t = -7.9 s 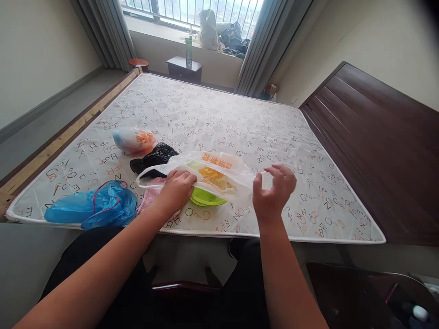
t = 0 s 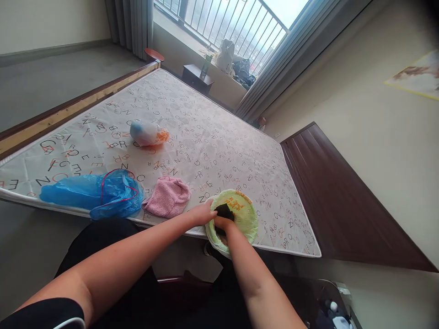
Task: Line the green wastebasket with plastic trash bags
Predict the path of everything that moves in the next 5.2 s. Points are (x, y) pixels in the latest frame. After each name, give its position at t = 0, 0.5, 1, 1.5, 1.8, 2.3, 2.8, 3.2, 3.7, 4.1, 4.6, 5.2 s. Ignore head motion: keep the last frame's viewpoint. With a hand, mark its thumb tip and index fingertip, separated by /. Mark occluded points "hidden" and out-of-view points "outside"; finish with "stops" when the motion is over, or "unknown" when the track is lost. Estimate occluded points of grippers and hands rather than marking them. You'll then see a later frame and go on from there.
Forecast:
white plastic bag with orange print: (237, 216) (234, 216) (227, 208) (237, 225) (226, 224) (236, 220) (253, 252) (249, 261) (254, 253) (258, 261) (256, 262) (254, 241)
crumpled black plastic bag: hidden (233, 224) (233, 224) (256, 241) (241, 242) (247, 247) (278, 284) (273, 285) (284, 286) (304, 299) (297, 290) (290, 281)
green plastic wastebasket: (232, 224) (235, 223) (235, 223) (241, 231) (240, 249) (266, 263) stops
left hand: (215, 212)/(214, 202) (212, 206)/(209, 207) (231, 217)/(233, 214) (272, 263)/(274, 261) (210, 219)/(197, 193) (214, 209)/(206, 195) (242, 201)/(236, 209) (267, 214)/(243, 227) (273, 231)/(255, 231) (261, 243)/(257, 228) (269, 252)/(260, 249) (260, 235)/(249, 234)

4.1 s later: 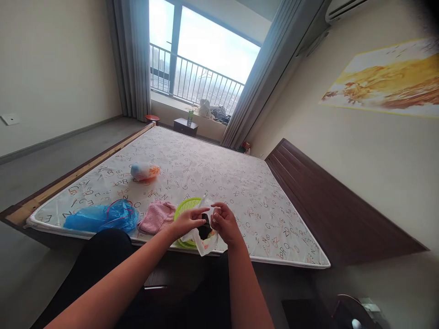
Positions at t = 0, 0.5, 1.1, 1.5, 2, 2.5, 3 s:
white plastic bag with orange print: (205, 233) (206, 236) (207, 224) (207, 231) (201, 236) (202, 229) (201, 223)
left hand: (208, 222)/(211, 216) (219, 231)/(217, 233) (209, 218)/(207, 222) (207, 229)/(203, 227) (200, 227)/(206, 230) (203, 225)/(209, 225) (189, 224)/(191, 228)
right hand: (212, 213)/(211, 207) (209, 212)/(208, 205) (212, 221)/(210, 224) (214, 221)/(205, 218) (205, 215)/(201, 224) (214, 212)/(215, 213) (220, 223)/(224, 214)

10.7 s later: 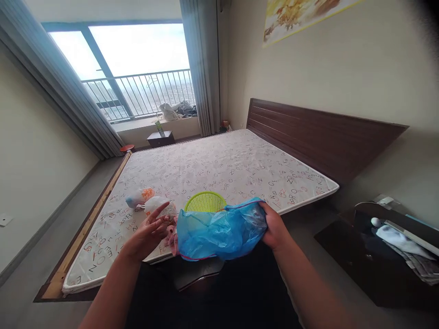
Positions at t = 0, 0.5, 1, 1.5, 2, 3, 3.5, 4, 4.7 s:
blue drawstring trash bag: (221, 231) (218, 247) (182, 224) (197, 224) (205, 223) (200, 232) (202, 251) (183, 245) (214, 222)
left hand: (166, 219)/(170, 204) (202, 217)/(216, 226) (154, 209)/(170, 203) (166, 209)/(176, 197) (186, 223)/(166, 202) (197, 227)/(193, 211) (180, 228)/(174, 213) (247, 313)/(247, 260) (221, 237)/(217, 222)
right hand: (255, 201)/(256, 207) (186, 295)/(173, 290) (213, 280)/(200, 286) (215, 224)/(209, 221) (230, 211)/(228, 211) (220, 229)/(219, 235) (226, 221)/(221, 225) (222, 213)/(213, 217) (209, 223)/(204, 212)

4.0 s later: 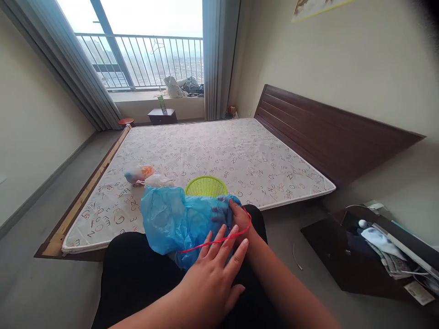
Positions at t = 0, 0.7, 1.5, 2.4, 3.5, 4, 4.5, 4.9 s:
blue drawstring trash bag: (187, 222) (219, 204) (192, 221) (204, 218) (213, 176) (213, 192) (214, 189) (203, 193)
left hand: (244, 287)/(251, 242) (224, 218)/(220, 205) unknown
right hand: (228, 196)/(217, 199) (216, 204)/(210, 194) (238, 215)/(239, 198) (241, 192)/(241, 189) (218, 206)/(217, 207) (211, 216)/(204, 215) (231, 194)/(231, 191) (236, 191)/(237, 190)

